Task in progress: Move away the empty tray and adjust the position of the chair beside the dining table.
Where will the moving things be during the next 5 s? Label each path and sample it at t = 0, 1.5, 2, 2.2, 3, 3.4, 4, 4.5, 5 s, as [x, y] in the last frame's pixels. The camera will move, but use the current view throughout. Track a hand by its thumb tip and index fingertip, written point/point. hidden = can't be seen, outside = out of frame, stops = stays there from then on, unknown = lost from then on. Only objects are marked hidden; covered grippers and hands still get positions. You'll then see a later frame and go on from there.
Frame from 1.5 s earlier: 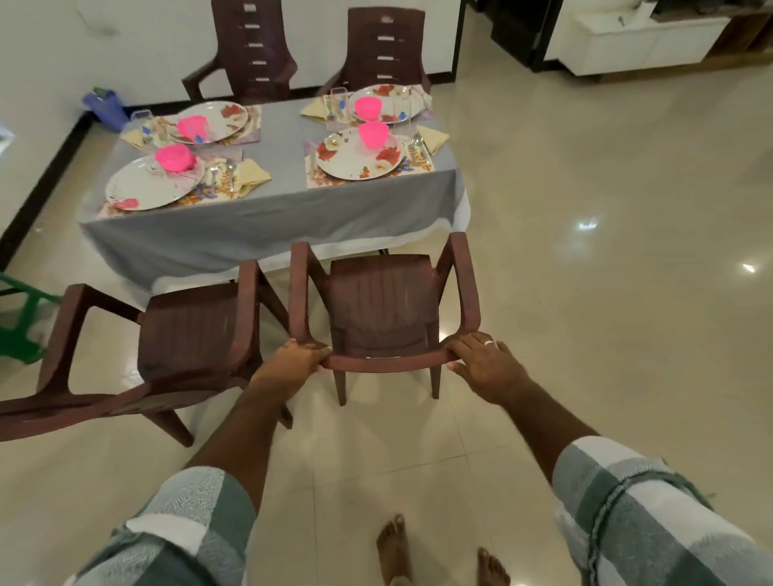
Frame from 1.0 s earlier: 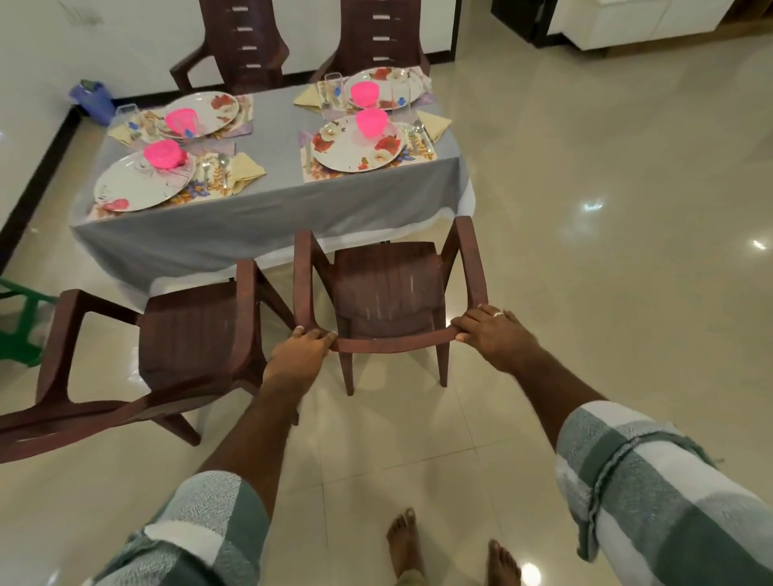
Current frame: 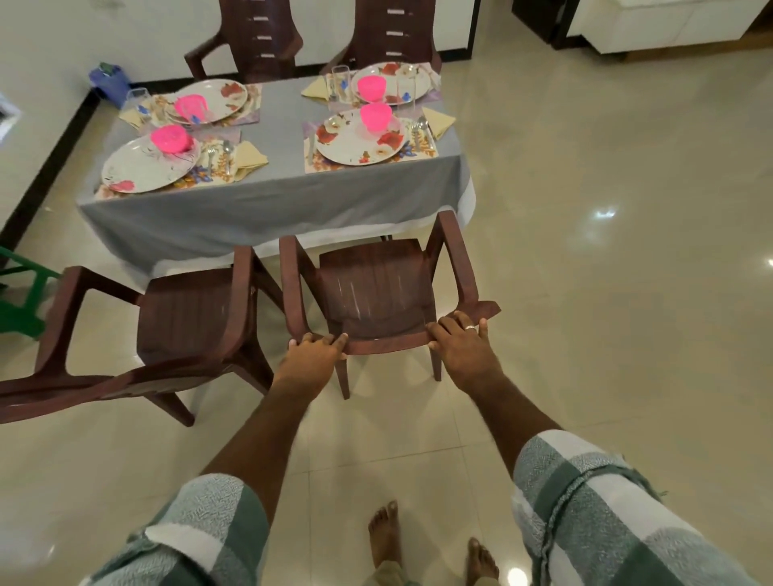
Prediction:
maroon plastic armchair: [379, 297] [385, 193] stops
left hand: [331, 358]/[343, 331] [541, 140]/[524, 136] [531, 75]/[516, 72] [531, 47]/[513, 31] outside outside outside outside outside
right hand: [435, 342]/[430, 329] [559, 161]/[545, 149] [542, 83]/[532, 72] [534, 51]/[529, 31] outside outside outside outside outside

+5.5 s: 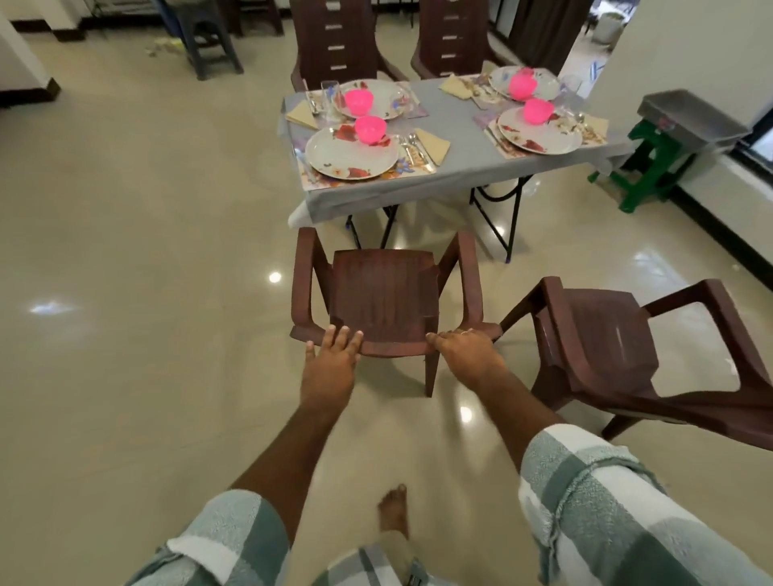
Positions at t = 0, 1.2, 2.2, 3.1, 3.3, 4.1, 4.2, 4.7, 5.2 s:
maroon plastic armchair: [616, 360] [616, 360] [630, 355] [636, 358] [635, 353] [602, 282] [597, 274] [584, 258] [585, 255]
left hand: [353, 353]/[357, 328] [402, 344]/[401, 325] [767, 424]/[740, 394] outside/[760, 421] outside/[753, 418] [749, 311]/[726, 296] [737, 298]/[715, 285] [688, 275]/[670, 267] [697, 271]/[676, 263]
right hand: [448, 348]/[430, 329] [525, 315]/[487, 295] outside outside outside outside outside/[770, 275] [758, 261]/[738, 252] [761, 257]/[742, 245]

